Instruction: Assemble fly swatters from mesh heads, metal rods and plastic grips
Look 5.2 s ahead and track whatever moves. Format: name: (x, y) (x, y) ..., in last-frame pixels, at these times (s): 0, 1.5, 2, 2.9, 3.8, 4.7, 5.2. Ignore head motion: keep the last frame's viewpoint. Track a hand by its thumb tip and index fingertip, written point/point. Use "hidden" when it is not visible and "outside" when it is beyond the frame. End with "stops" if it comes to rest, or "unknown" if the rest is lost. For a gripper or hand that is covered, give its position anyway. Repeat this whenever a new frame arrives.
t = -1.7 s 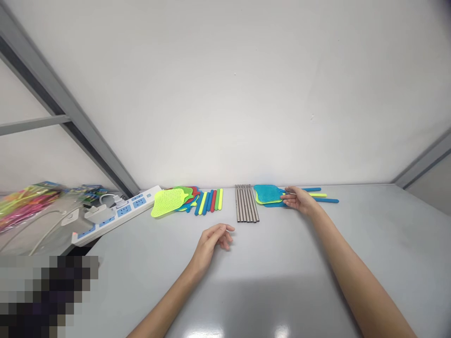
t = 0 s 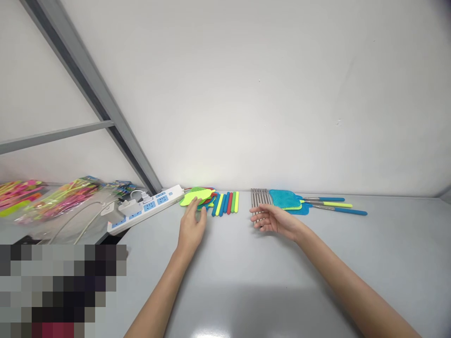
neon yellow mesh swatter head: (197, 196) (204, 199) (204, 199) (207, 200) (224, 205) (229, 208) (229, 208)
metal rod: (253, 207) (248, 210) (247, 216) (267, 252) (273, 241) (277, 230) (292, 219)
left hand: (205, 209)/(204, 198) (217, 214)/(215, 205) (218, 214)/(216, 205) (219, 215)/(220, 206) (232, 223)/(234, 213) (236, 224)/(238, 215) (236, 224)/(239, 214)
right hand: (261, 205)/(253, 211) (248, 217)/(242, 220) (243, 224)/(239, 229) (272, 245)/(270, 261) (294, 236)/(290, 231) (297, 230)/(295, 231) (316, 216)/(312, 221)

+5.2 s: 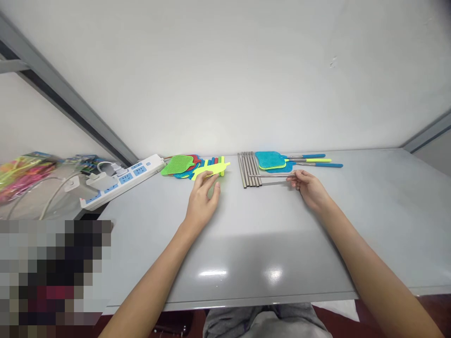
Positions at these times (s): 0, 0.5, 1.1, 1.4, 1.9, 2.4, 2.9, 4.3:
neon yellow mesh swatter head: (211, 170) (214, 171) (212, 169) (212, 170) (216, 169) (223, 168) (223, 170) (224, 176)
metal rod: (275, 177) (270, 186) (268, 185) (268, 185) (271, 177) (275, 173) (274, 173) (275, 177)
left hand: (219, 185)/(222, 176) (221, 186)/(223, 176) (220, 186)/(223, 176) (221, 186)/(223, 177) (224, 189)/(227, 178) (229, 195)/(234, 184) (228, 195)/(235, 185) (215, 195)/(225, 189)
right hand: (296, 171)/(292, 176) (290, 177)/(289, 180) (286, 179)/(282, 179) (286, 179)/(283, 179) (293, 173)/(289, 173) (297, 170)/(296, 166) (299, 170)/(296, 166) (304, 171)/(297, 167)

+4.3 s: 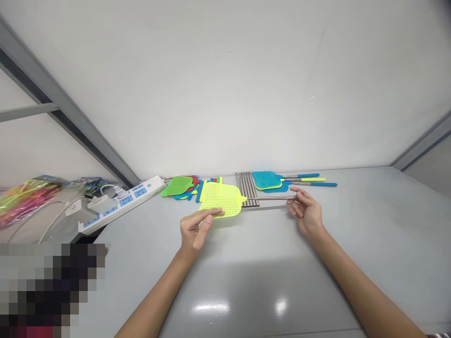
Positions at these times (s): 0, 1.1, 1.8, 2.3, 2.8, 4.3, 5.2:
neon yellow mesh swatter head: (221, 199) (219, 201) (213, 195) (209, 194) (206, 193) (225, 219) (231, 234)
metal rod: (272, 198) (270, 202) (268, 199) (265, 197) (264, 199) (275, 201) (283, 208)
left hand: (212, 218)/(222, 212) (209, 221)/(222, 216) (200, 221)/(213, 215) (197, 220)/(210, 213) (195, 221)/(207, 214) (206, 201)/(215, 201) (227, 212)/(234, 214)
right hand: (298, 192)/(292, 188) (294, 197)/(290, 198) (291, 197)/(288, 198) (287, 194)/(282, 197) (285, 194)/(283, 204) (299, 186)/(293, 192) (282, 195)/(272, 206)

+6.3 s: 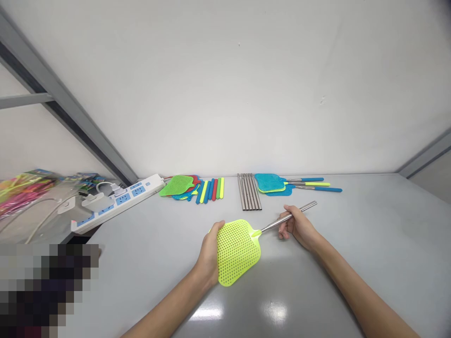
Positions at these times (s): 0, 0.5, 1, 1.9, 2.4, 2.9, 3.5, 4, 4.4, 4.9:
neon yellow mesh swatter head: (237, 251) (238, 251) (238, 250) (241, 245) (240, 244) (230, 238) (229, 238) (229, 240) (231, 242) (225, 232)
metal rod: (288, 217) (288, 218) (290, 216) (289, 218) (289, 218) (271, 192) (268, 192) (267, 192) (268, 194) (268, 186)
left hand: (227, 222)/(237, 230) (229, 223)/(236, 229) (230, 222)/(240, 228) (233, 222)/(237, 224) (233, 222)/(240, 224) (230, 223)/(233, 218) (230, 221)/(232, 220) (230, 221)/(234, 221) (233, 224)/(237, 225) (226, 218)/(228, 214)
right hand: (284, 206)/(282, 230) (284, 207)/(282, 230) (286, 204)/(282, 229) (307, 198)/(312, 208) (304, 197)/(313, 212) (284, 157)/(295, 172) (282, 158)/(291, 174) (281, 161)/(288, 178) (280, 161)/(288, 179) (274, 160)/(284, 172)

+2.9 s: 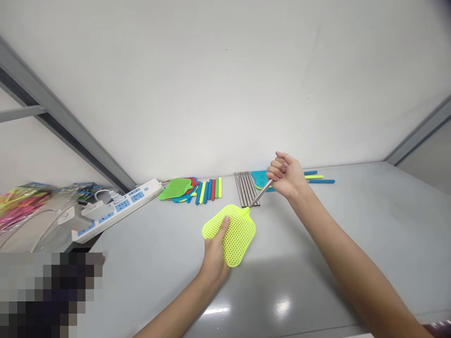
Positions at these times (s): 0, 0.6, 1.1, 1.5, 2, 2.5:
right hand: (277, 153)/(288, 166) (274, 154)/(284, 169) (275, 157)/(282, 173) (274, 157)/(282, 173) (268, 157)/(278, 167) (267, 173)/(275, 183)

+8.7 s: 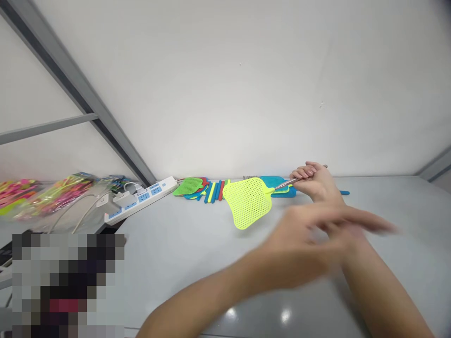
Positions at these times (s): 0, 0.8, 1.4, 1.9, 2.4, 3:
neon yellow mesh swatter head: (248, 202) (231, 222) (228, 223) (230, 221) (228, 216) (225, 214)
metal rod: (299, 178) (273, 193) (271, 198) (272, 191) (271, 186) (266, 187)
left hand: (322, 213)/(344, 214) (233, 211)/(236, 208) (233, 211)/(233, 209) (230, 209)/(233, 206) (227, 206)/(230, 203) (224, 204)/(226, 203)
right hand: (305, 165)/(315, 173) (280, 176)/(287, 189) (278, 181)/(283, 195) (279, 173)/(285, 187) (277, 170)/(282, 176) (280, 170)/(280, 171)

